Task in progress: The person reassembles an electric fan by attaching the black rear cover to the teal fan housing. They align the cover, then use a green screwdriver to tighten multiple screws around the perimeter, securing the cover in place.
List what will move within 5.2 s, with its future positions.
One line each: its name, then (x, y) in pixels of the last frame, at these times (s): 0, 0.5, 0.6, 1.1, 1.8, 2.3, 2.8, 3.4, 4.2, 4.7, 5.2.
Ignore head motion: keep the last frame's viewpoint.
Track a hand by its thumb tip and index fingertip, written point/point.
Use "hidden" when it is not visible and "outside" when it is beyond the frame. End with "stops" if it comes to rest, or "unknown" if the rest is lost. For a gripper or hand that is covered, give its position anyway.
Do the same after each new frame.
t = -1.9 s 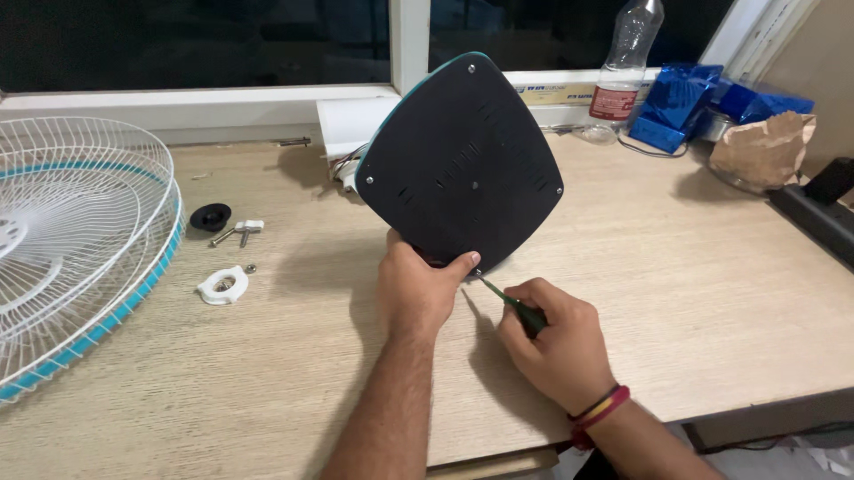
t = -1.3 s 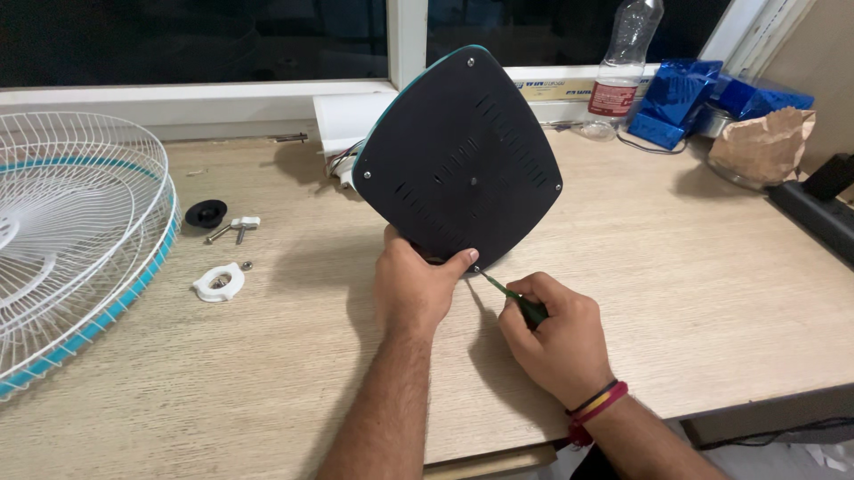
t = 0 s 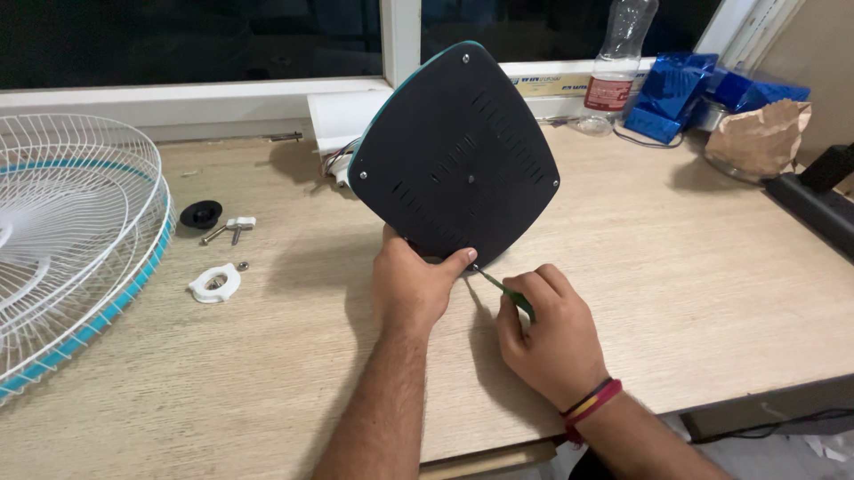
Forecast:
teal fan base with black cover: (455, 157) (454, 157) (455, 157) (455, 155) (456, 154) (459, 155) (470, 158) (467, 160) (481, 158) (488, 160) (494, 158)
left hand: (473, 254)/(419, 226) (470, 254)/(418, 232) (471, 255)/(418, 233) (471, 252)/(415, 227) (472, 253)/(417, 228) (472, 254)/(418, 228) (474, 256)/(428, 228) (475, 258)/(443, 245) (480, 253)/(454, 245) (480, 251)/(449, 224) (483, 252)/(454, 220)
right hand: (506, 302)/(507, 286) (500, 294)/(512, 291) (502, 292)/(510, 293) (508, 296)/(516, 289) (505, 295)/(516, 300) (503, 298)/(510, 296) (508, 298)/(524, 291) (505, 299)/(507, 298) (511, 291)/(521, 296) (508, 300)/(509, 295) (505, 299)/(521, 288)

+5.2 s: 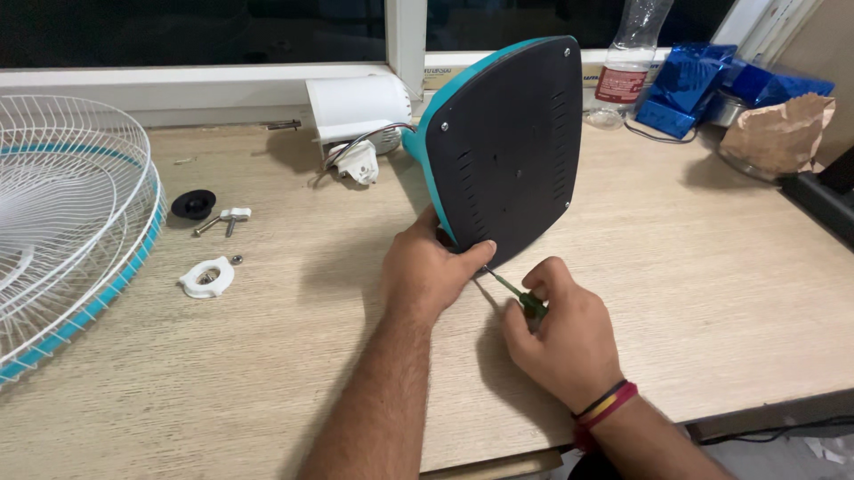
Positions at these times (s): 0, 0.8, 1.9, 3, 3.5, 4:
green screwdriver: (520, 296) (527, 296) (526, 296) (509, 283) (501, 284) (503, 285)
right hand: (512, 299)/(529, 287) (521, 301)/(531, 300) (520, 305)/(532, 295) (512, 287)/(526, 289) (511, 285)/(509, 305) (513, 302)/(519, 302)

